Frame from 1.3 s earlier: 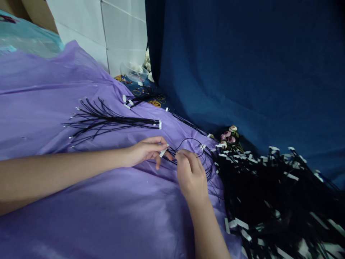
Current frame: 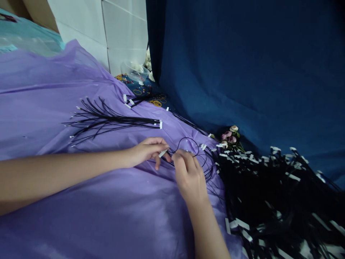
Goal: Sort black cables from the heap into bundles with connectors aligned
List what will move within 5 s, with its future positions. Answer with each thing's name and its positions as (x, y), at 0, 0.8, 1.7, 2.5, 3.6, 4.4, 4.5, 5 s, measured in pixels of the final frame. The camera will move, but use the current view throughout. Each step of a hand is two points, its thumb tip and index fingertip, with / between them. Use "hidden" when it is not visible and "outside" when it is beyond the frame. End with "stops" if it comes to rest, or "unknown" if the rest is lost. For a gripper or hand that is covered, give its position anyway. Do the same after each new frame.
black cable bunch with white connectors: (194, 155) (192, 155) (192, 154) (190, 155) (193, 156) (195, 158) (195, 158) (186, 157)
left hand: (170, 147)/(167, 151) (168, 140)/(166, 151) (167, 137)/(168, 151) (167, 137)/(167, 153) (169, 142)/(170, 155) (169, 147)/(170, 156) (170, 147)/(171, 154) (166, 139)/(167, 138)
right hand: (177, 158)/(173, 158) (178, 159)/(173, 159) (180, 159)/(173, 161) (176, 160)/(170, 164) (173, 156)/(170, 152) (174, 156)/(170, 154) (175, 155)/(171, 151) (183, 154)/(185, 152)

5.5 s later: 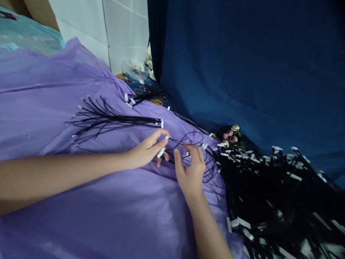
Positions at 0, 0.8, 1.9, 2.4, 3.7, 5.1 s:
black cable bunch with white connectors: (188, 154) (189, 157) (186, 168) (188, 171) (184, 172) (180, 170)
left hand: (169, 140)/(170, 139) (169, 146)/(171, 146) (175, 163)/(171, 163) (172, 168)/(169, 168) (172, 164)/(176, 158) (174, 153)/(172, 157)
right hand: (179, 151)/(181, 146) (181, 152)/(193, 145) (215, 143)/(206, 147) (204, 144)/(203, 148) (196, 151)/(188, 166) (180, 160)/(182, 176)

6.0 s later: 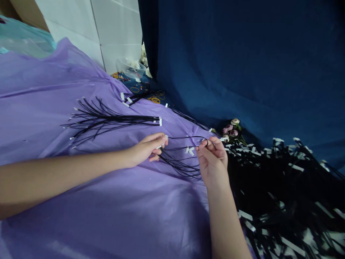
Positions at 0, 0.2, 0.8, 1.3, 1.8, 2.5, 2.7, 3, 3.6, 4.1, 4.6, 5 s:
black cable bunch with white connectors: (182, 158) (182, 159) (177, 149) (183, 153) (185, 156) (186, 158) (186, 158) (180, 158) (186, 160) (188, 160) (186, 161) (180, 159)
left hand: (169, 137)/(166, 146) (169, 136)/(166, 145) (159, 129)/(160, 136) (167, 136)/(165, 145) (171, 141)/(167, 150) (170, 141)/(167, 150) (170, 140)/(166, 149) (165, 136)/(164, 145) (163, 134)/(163, 143) (167, 138)/(167, 146) (166, 139)/(168, 146) (167, 140)/(168, 148)
right hand: (201, 146)/(210, 140) (200, 145)/(209, 141) (190, 152)/(197, 146) (172, 158)/(168, 156) (171, 157)/(167, 152) (170, 156)/(170, 158) (171, 156)/(172, 157) (179, 153)/(180, 154) (213, 144)/(215, 144) (222, 140)/(223, 136) (205, 144)/(205, 141) (185, 151)/(183, 146)

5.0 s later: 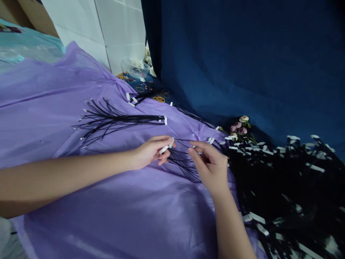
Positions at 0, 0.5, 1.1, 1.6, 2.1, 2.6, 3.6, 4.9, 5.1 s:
left hand: (173, 139)/(174, 147) (173, 140)/(174, 148) (174, 141)/(174, 150) (174, 141)/(174, 151) (173, 139)/(173, 150) (177, 143)/(172, 152) (178, 148)/(174, 155) (173, 136)/(173, 146) (172, 135)/(172, 144)
right hand: (191, 150)/(190, 145) (192, 150)/(191, 143) (194, 149)/(195, 138) (195, 148)/(197, 136) (191, 151)/(188, 143) (190, 151)/(187, 148) (184, 154)/(182, 157) (192, 150)/(191, 146) (185, 155)/(184, 156)

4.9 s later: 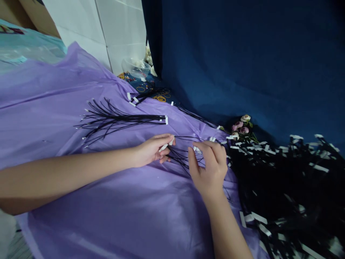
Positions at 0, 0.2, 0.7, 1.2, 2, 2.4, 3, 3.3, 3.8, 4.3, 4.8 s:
black cable bunch with white connectors: (188, 153) (189, 151) (189, 150) (187, 152) (196, 156) (196, 156) (195, 157) (189, 156) (188, 158) stops
left hand: (174, 136)/(174, 145) (173, 135)/(173, 143) (172, 134)/(173, 142) (173, 135)/(173, 143) (172, 135)/(172, 142) (172, 135)/(172, 142) (175, 137)/(174, 146) (177, 139)/(176, 147) (178, 141)/(177, 148) (179, 143)/(179, 149) (177, 148)/(179, 150)
right hand: (193, 150)/(192, 145) (186, 154)/(185, 155) (180, 157)/(177, 154) (188, 152)/(188, 151) (246, 141)/(243, 140) (269, 149)/(254, 138) (253, 139)/(253, 137) (194, 150)/(191, 150) (190, 151)/(186, 152) (189, 149)/(187, 155) (191, 150)/(189, 155)

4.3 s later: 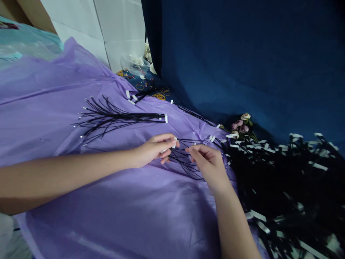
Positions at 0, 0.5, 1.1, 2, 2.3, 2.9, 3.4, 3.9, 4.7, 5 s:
black cable bunch with white connectors: (187, 157) (186, 157) (186, 157) (186, 159) (185, 155) (183, 147) (185, 148) (185, 149) (186, 149) (184, 146)
left hand: (178, 142)/(178, 147) (177, 146)/(179, 148) (176, 147)/(177, 149) (178, 149)/(175, 155) (178, 142)/(176, 148) (168, 125)/(167, 133) (169, 126)/(168, 135) (172, 131)/(171, 139) (172, 130)/(172, 137) (169, 127)/(170, 134)
right hand: (189, 148)/(186, 154) (191, 149)/(189, 154) (188, 146)/(185, 151) (185, 146)/(182, 150) (187, 147)/(187, 145) (183, 153)/(183, 151) (176, 159)/(177, 163) (186, 143)/(186, 149) (189, 145)/(192, 147) (192, 146)/(198, 144)

